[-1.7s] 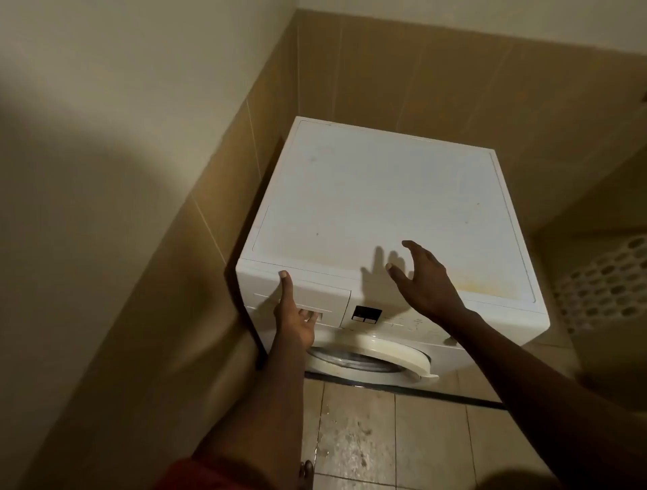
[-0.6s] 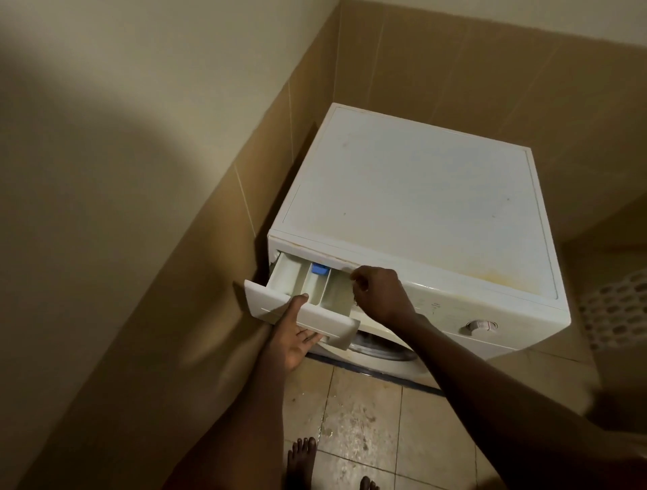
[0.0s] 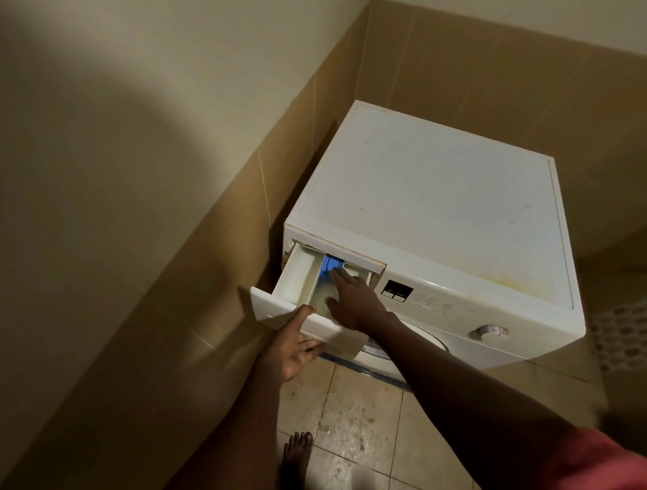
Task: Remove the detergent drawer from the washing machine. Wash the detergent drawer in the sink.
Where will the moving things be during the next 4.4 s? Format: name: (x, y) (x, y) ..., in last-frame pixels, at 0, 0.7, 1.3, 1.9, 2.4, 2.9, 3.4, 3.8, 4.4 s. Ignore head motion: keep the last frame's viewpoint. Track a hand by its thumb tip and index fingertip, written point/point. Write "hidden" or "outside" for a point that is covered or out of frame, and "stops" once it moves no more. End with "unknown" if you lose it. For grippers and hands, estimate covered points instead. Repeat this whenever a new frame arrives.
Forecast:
white detergent drawer with blue insert: (316, 294) (314, 296) (314, 297) (312, 313) (374, 356) outside outside hidden hidden
left hand: (317, 313)/(310, 318) (317, 314)/(313, 319) (321, 314)/(313, 317) (310, 345)/(304, 347) (364, 385)/(349, 382) outside unknown
right hand: (326, 298)/(332, 268) (318, 299)/(331, 264) (321, 299)/(330, 265) (316, 318)/(323, 287) (415, 332)/(421, 304) outside unknown

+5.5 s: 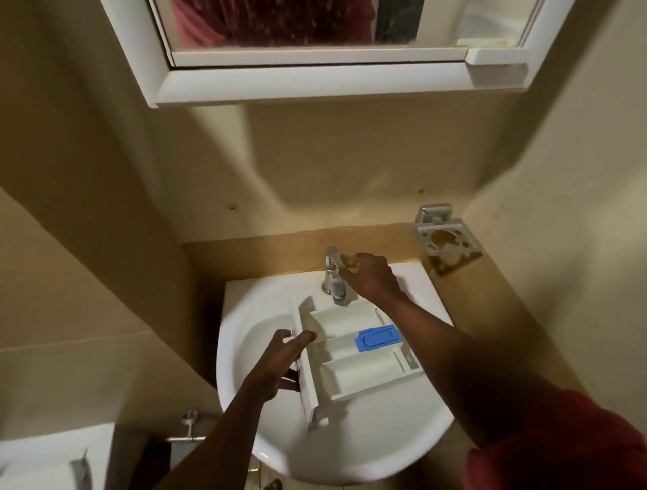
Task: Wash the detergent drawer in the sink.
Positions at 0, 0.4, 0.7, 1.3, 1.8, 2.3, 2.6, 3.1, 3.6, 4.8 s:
white detergent drawer with blue insert: (347, 352) (351, 350) (348, 354) (350, 357) (343, 355) (342, 356) (338, 358) (334, 358) (338, 357) (351, 393)
left hand: (317, 334)/(301, 337) (320, 338)/(304, 338) (317, 338)/(302, 340) (324, 346)/(311, 341) (313, 347)/(301, 343) (315, 343)/(302, 344) (306, 331)/(296, 343) (300, 337)/(292, 349) (309, 335)/(293, 346) (282, 314)/(278, 327)
right hand: (339, 270)/(348, 267) (337, 269)/(346, 277) (350, 260)/(351, 272) (347, 325)/(354, 323) (344, 319)/(353, 322) (336, 329)/(344, 329) (319, 341)/(327, 345) (322, 336)/(327, 336) (340, 325)/(345, 325) (338, 336)/(343, 336)

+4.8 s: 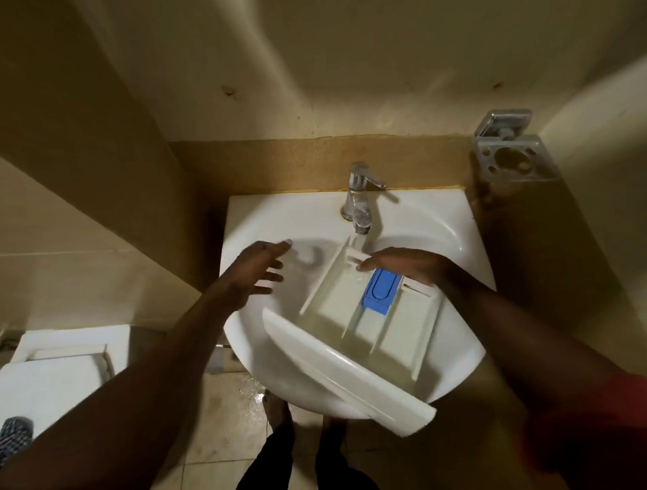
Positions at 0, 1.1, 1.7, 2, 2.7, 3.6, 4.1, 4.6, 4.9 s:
white detergent drawer with blue insert: (364, 328) (336, 283) (329, 272) (324, 265) (326, 273) (330, 269) (345, 274) (359, 277) (358, 278)
left hand: (291, 239)/(287, 252) (291, 267)/(288, 256) (289, 254)/(276, 235) (285, 248)/(277, 230) (290, 251)/(282, 233) (290, 254)/(283, 237) (307, 249)/(292, 241) (328, 279)/(306, 258) (330, 266)/(305, 253)
right hand: (356, 269)/(360, 267) (353, 234)/(361, 211) (351, 305)/(350, 283) (365, 229)/(369, 227) (347, 274)/(355, 256) (362, 241)/(373, 233) (377, 275)/(371, 257) (394, 260)/(398, 243) (401, 261)/(397, 238)

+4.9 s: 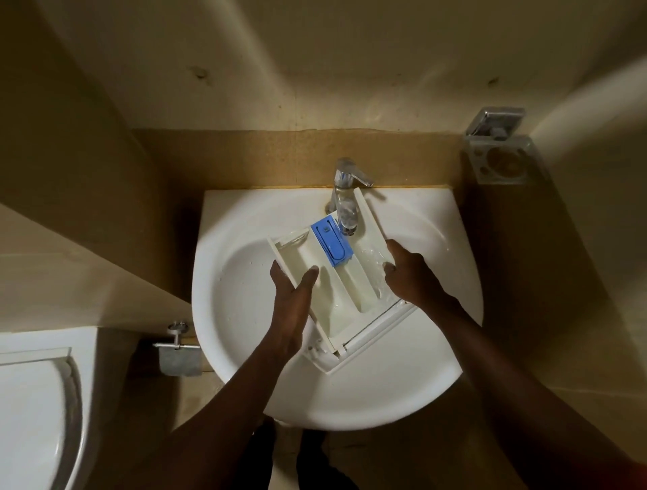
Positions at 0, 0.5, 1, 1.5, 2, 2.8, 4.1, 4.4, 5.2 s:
white detergent drawer with blue insert: (344, 281) (343, 280) (342, 280) (334, 282) (340, 283) (361, 278) (349, 282) (344, 283) (350, 297)
left hand: (314, 268)/(288, 254) (305, 257)/(283, 245) (306, 257)/(285, 246) (293, 245)/(271, 240) (289, 255)/(270, 246) (319, 250)/(299, 249) (311, 243)/(293, 231) (303, 236)/(290, 216) (306, 275)/(308, 261)
right hand: (388, 263)/(384, 238) (400, 257)/(389, 253) (332, 301)/(332, 292) (324, 301)/(332, 297) (381, 277)/(386, 278) (401, 258)/(406, 250) (373, 278)/(356, 276) (368, 272)/(348, 272) (386, 267)/(375, 252)

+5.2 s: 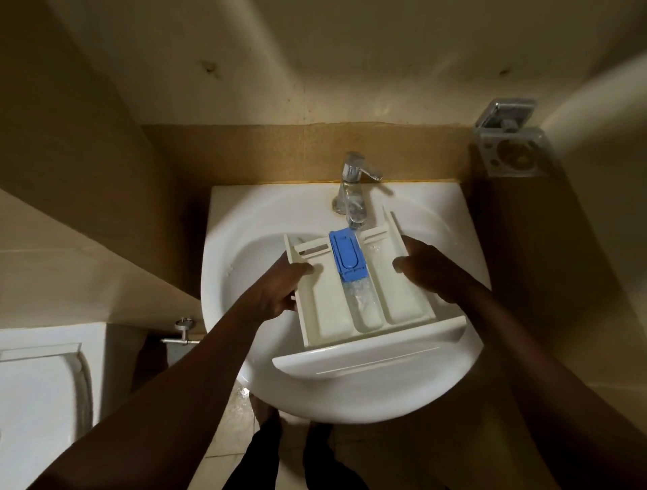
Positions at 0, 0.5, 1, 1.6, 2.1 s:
white detergent drawer with blue insert: (359, 292) (376, 289) (377, 291) (379, 294) (350, 293)
left hand: (314, 271)/(316, 256) (332, 276)/(328, 258) (330, 271)/(332, 253) (338, 279)/(338, 252) (307, 265)/(300, 262)
right hand: (395, 262)/(384, 247) (411, 263)/(407, 239) (409, 269)/(410, 247) (419, 270)/(416, 246) (360, 271)/(364, 253)

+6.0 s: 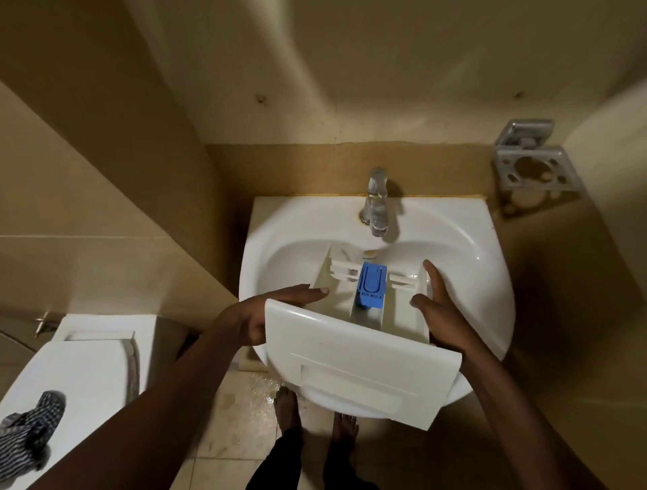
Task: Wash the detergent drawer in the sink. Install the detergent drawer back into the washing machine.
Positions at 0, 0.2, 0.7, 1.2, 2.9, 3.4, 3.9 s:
white detergent drawer with blue insert: (366, 321) (354, 321) (281, 356) outside hidden hidden hidden
left hand: (322, 308)/(331, 290) (325, 314)/(327, 306) (236, 368)/(251, 343) outside unknown
right hand: (414, 298)/(425, 258) (397, 294)/(407, 260) (300, 322)/(304, 305) outside unknown

